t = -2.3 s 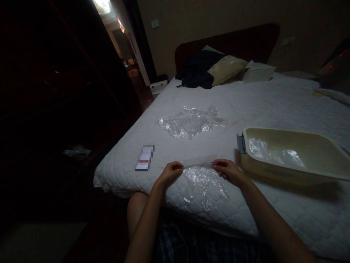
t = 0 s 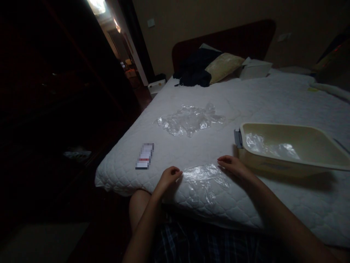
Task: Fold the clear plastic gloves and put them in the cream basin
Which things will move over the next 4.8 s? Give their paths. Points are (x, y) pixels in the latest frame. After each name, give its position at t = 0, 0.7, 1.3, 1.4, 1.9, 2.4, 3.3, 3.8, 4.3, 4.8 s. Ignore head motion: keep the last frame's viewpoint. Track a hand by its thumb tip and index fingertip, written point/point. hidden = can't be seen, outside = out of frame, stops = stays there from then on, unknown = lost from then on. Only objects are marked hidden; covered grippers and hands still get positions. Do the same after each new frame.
clear plastic glove: (203, 183) (203, 166) (201, 161) (202, 160) (202, 162) (201, 162) (201, 166) (203, 169) (203, 174) (201, 170)
left hand: (181, 172)/(180, 172) (191, 162)/(188, 158) (190, 154)/(188, 156) (189, 154)/(188, 156) (191, 158)/(189, 159) (192, 160)/(190, 158) (188, 163)/(190, 159) (192, 165)/(192, 163) (195, 165)/(196, 165) (182, 166)/(184, 166)
right hand: (217, 163)/(218, 162) (214, 156)/(216, 157) (212, 153)/(214, 153) (214, 154)/(217, 156) (215, 161)/(217, 159) (218, 162)/(217, 159) (220, 163)/(217, 164) (216, 167)/(214, 166) (203, 157)/(201, 158) (221, 159)/(220, 158)

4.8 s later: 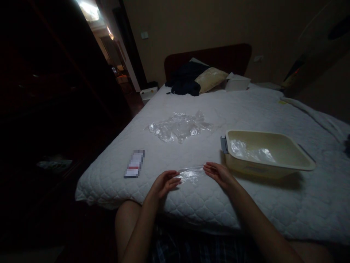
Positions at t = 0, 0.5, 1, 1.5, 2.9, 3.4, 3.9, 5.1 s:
clear plastic glove: (191, 175) (199, 172) (196, 173) (185, 169) (183, 167) (183, 165) (181, 159) (180, 157)
left hand: (173, 172)/(176, 172) (191, 168)/(192, 164) (190, 170)/(191, 169) (175, 166)/(176, 164) (178, 169)/(180, 168) (178, 168)/(179, 169) (178, 162)/(178, 167) (178, 161)/(177, 164)
right hand: (210, 164)/(209, 164) (208, 170)/(207, 172) (215, 168)/(213, 170) (209, 167)/(209, 167) (191, 169)/(186, 166) (190, 167)/(187, 168) (187, 160)/(189, 166) (183, 166)/(183, 159)

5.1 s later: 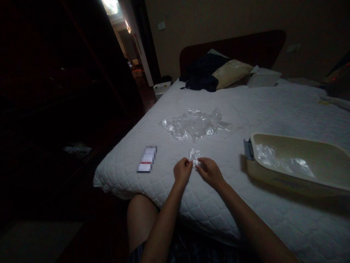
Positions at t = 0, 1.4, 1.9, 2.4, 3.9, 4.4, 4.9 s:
clear plastic glove: (195, 158) (193, 159) (193, 158) (193, 159) (303, 161) (295, 162) hidden
left hand: (192, 162)/(190, 164) (189, 167)/(193, 161) (189, 166)/(192, 161) (187, 164)/(184, 155) (189, 164)/(185, 159) stops
right hand: (198, 167)/(198, 160) (198, 161)/(196, 159) (203, 167)/(198, 158) (201, 166)/(197, 162) (297, 152)/(297, 151) (295, 152)/(300, 150) unknown

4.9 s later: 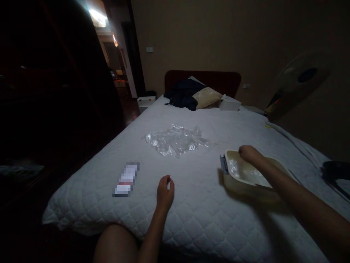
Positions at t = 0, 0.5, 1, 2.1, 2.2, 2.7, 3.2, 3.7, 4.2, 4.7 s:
clear plastic glove: hidden (187, 146) (190, 152) (188, 178) (190, 179) (190, 180) (192, 181) (190, 178) (190, 182) (190, 179)
clear plastic glove: hidden hidden hidden (183, 166) (184, 164) (182, 160) (188, 163) (169, 154) (175, 151) (175, 151)
left hand: (172, 181)/(171, 177) (170, 181)/(172, 177) (171, 181)/(172, 177) (175, 173)/(177, 173) (177, 170)/(178, 172) (170, 157)/(171, 160) (181, 163)/(178, 163) (162, 160)/(161, 161) (185, 181)/(185, 172) (169, 173)/(170, 175)

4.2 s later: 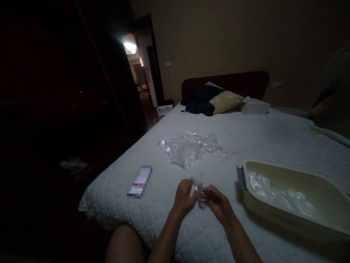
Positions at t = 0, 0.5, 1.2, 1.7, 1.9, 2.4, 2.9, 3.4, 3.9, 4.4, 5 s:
clear plastic glove: (200, 193) (199, 190) (199, 190) (198, 195) (196, 193) (194, 192) (199, 185) (197, 201) (197, 201) (191, 199) (186, 195)
left hand: (194, 190)/(194, 181) (177, 180)/(179, 182) (194, 193)/(193, 185) (184, 182)/(183, 181) (183, 181)/(181, 181) (188, 185)/(185, 184) (181, 182)/(183, 178) (191, 192)/(191, 191) (184, 184)/(184, 187) (178, 183)/(178, 184) (173, 182)/(179, 180)
right hand: (211, 188)/(210, 187) (214, 187)/(214, 185) (211, 187)/(212, 184) (211, 187)/(211, 186) (211, 185)/(211, 189) (197, 197)/(200, 187) (212, 187)/(211, 187) (204, 194)/(205, 192) (210, 192)/(210, 187) (212, 191)/(212, 180) (207, 189)/(203, 186)

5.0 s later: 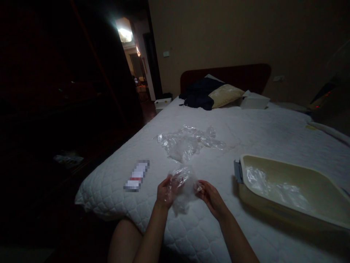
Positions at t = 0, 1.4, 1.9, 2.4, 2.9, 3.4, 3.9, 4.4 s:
clear plastic glove: (183, 188) (187, 211) (193, 208) (192, 212) (192, 211) (194, 213) (194, 207) (196, 202)
left hand: (170, 176)/(176, 174) (180, 186)/(179, 178) (179, 179)/(181, 175) (181, 178)/(181, 183) (183, 182)/(181, 185) (182, 179)/(183, 181) (185, 184)/(182, 174) (182, 179)/(180, 174)
right hand: (204, 183)/(200, 180) (208, 183)/(202, 183) (206, 184)/(204, 181) (205, 183)/(202, 182) (206, 184)/(203, 183) (209, 187)/(205, 188) (212, 186)/(208, 184) (212, 179)/(210, 178)

